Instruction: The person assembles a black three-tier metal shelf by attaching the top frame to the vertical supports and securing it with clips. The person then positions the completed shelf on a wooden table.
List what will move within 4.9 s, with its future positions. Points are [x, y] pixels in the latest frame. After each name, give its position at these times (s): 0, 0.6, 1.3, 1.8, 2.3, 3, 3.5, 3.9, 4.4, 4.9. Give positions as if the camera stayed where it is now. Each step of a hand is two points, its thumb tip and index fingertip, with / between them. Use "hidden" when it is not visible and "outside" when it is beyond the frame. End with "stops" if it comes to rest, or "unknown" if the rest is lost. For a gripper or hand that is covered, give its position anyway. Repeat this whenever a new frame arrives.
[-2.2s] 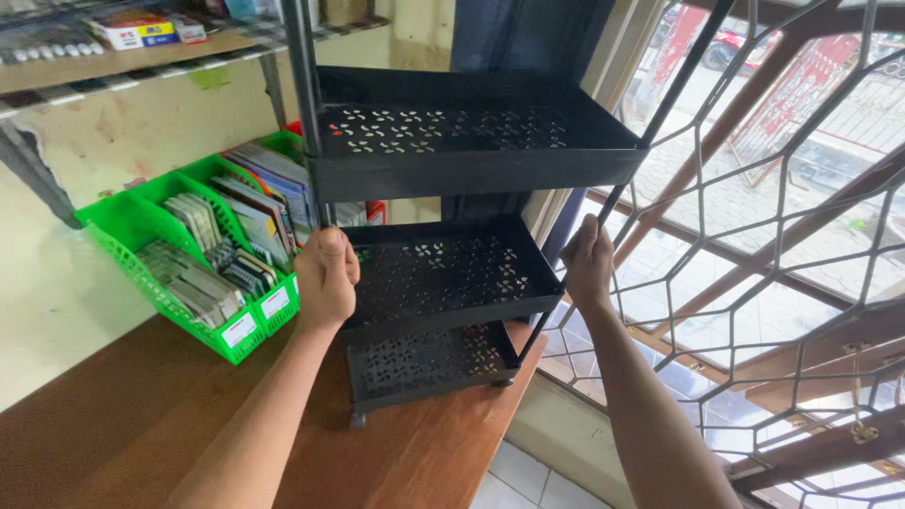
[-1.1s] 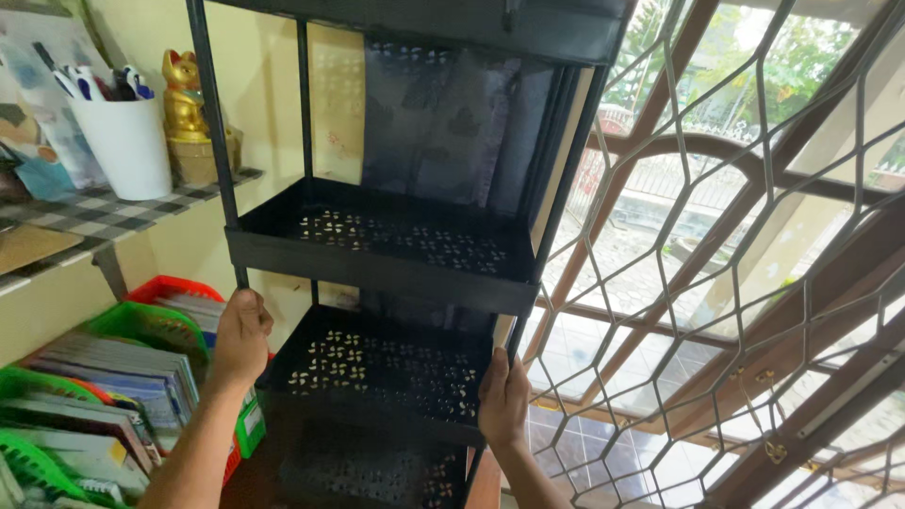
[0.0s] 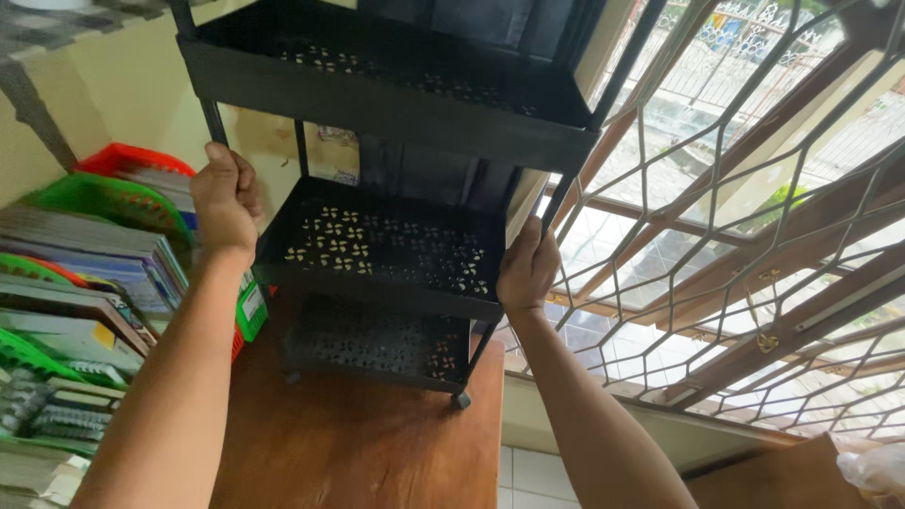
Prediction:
black tiered shelf cart: [387, 191] [390, 193] [345, 237] [268, 347] outside outside hidden hidden hidden hidden
left hand: [208, 143]/[243, 184] [220, 140]/[246, 188] [127, 190]/[168, 234] outside/[36, 400] outside unknown
right hand: [538, 219]/[516, 244] [552, 219]/[529, 243] [514, 247]/[498, 263] [494, 341]/[473, 358] [524, 455]/[491, 447] outside outside unknown

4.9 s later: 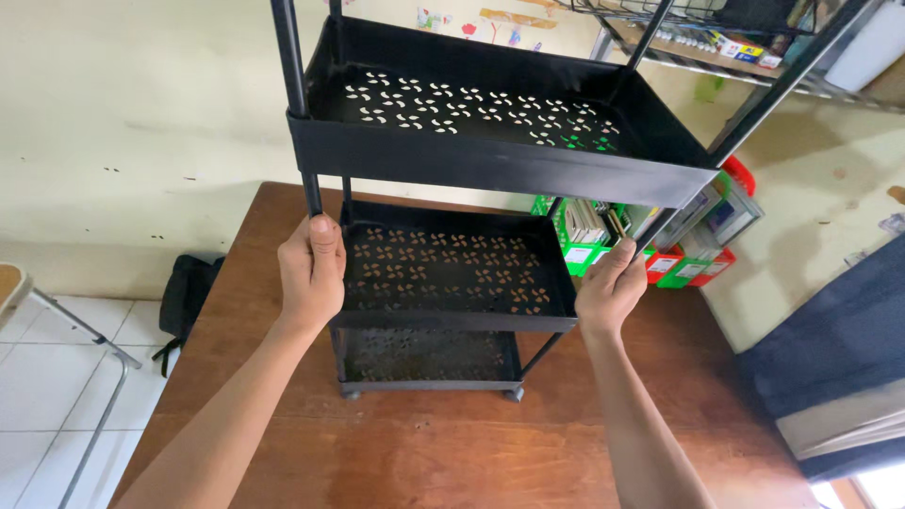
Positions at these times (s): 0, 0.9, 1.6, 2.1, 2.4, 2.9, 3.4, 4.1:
black tiered shelf cart: [458, 219] [454, 202] [453, 193] [463, 172] [461, 163] [448, 154] [442, 151] [440, 151]
left hand: [320, 223]/[336, 255] [302, 193]/[320, 224] [309, 181]/[327, 216] [334, 164]/[349, 197] [336, 156]/[349, 188] [333, 145]/[348, 177] [330, 147]/[343, 176] [335, 143]/[345, 158]
right hand: [631, 242]/[607, 263] [611, 220]/[588, 241] [607, 207]/[582, 226] [605, 184]/[584, 205] [595, 172]/[575, 192] [575, 160]/[557, 180] [567, 157]/[550, 176] [563, 156]/[547, 169]

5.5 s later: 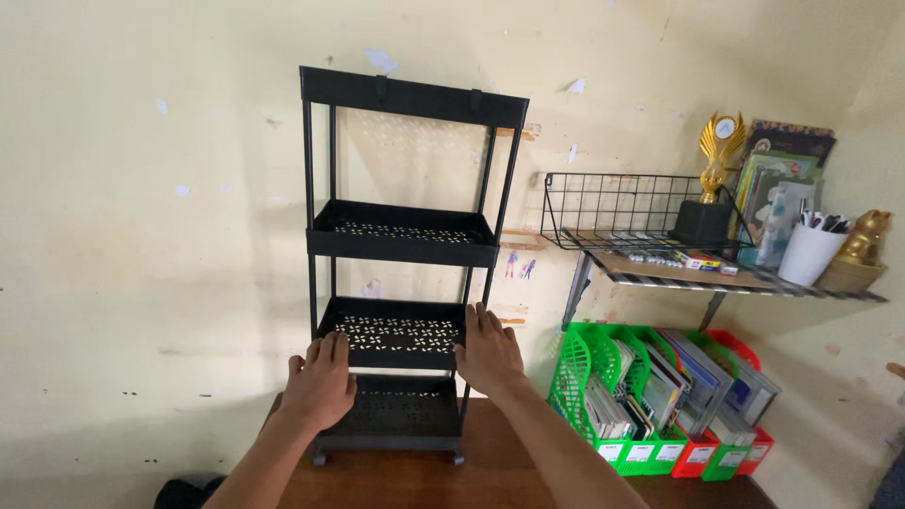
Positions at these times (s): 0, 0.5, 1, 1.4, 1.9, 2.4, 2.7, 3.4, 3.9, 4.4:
left hand: [347, 378]/[339, 335] [350, 359]/[344, 312] [348, 326]/[343, 278] [346, 302]/[341, 255] [338, 242]/[331, 189] [339, 205]/[328, 140] [346, 200]/[336, 132] [358, 256]/[350, 191] [365, 340]/[359, 279] [350, 430]/[349, 369]
right hand: [458, 347]/[472, 305] [441, 341]/[451, 297] [428, 315]/[441, 271] [418, 290]/[433, 242] [401, 228]/[416, 175] [399, 196]/[417, 136] [397, 186]/[415, 123] [401, 244]/[415, 187] [409, 321]/[421, 266] [406, 402]/[417, 347]

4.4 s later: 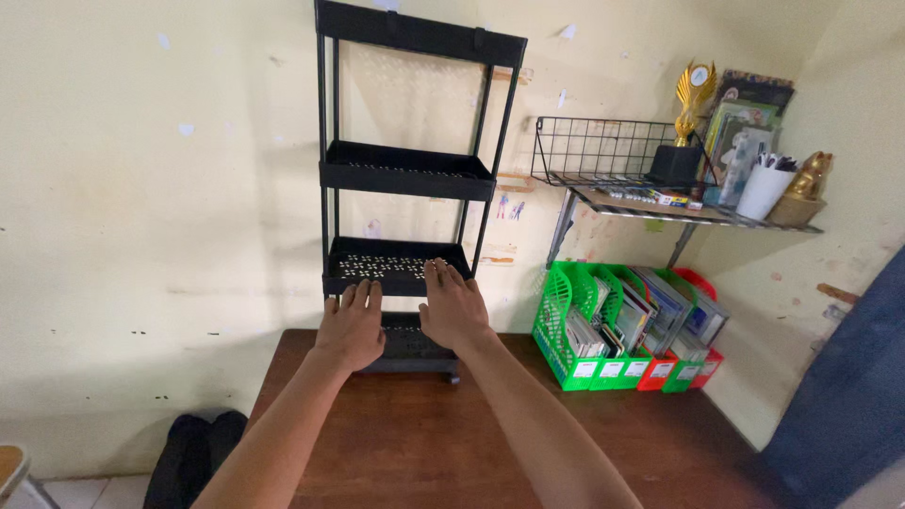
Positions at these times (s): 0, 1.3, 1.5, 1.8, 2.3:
left hand: [376, 332]/[373, 283] [353, 367]/[350, 326] [359, 364]/[354, 324] [365, 345]/[359, 305] [401, 368]/[386, 355]
right hand: [425, 306]/[432, 262] [431, 353]/[440, 314] [429, 349]/[439, 311] [448, 321]/[457, 288] [594, 277]/[613, 251]

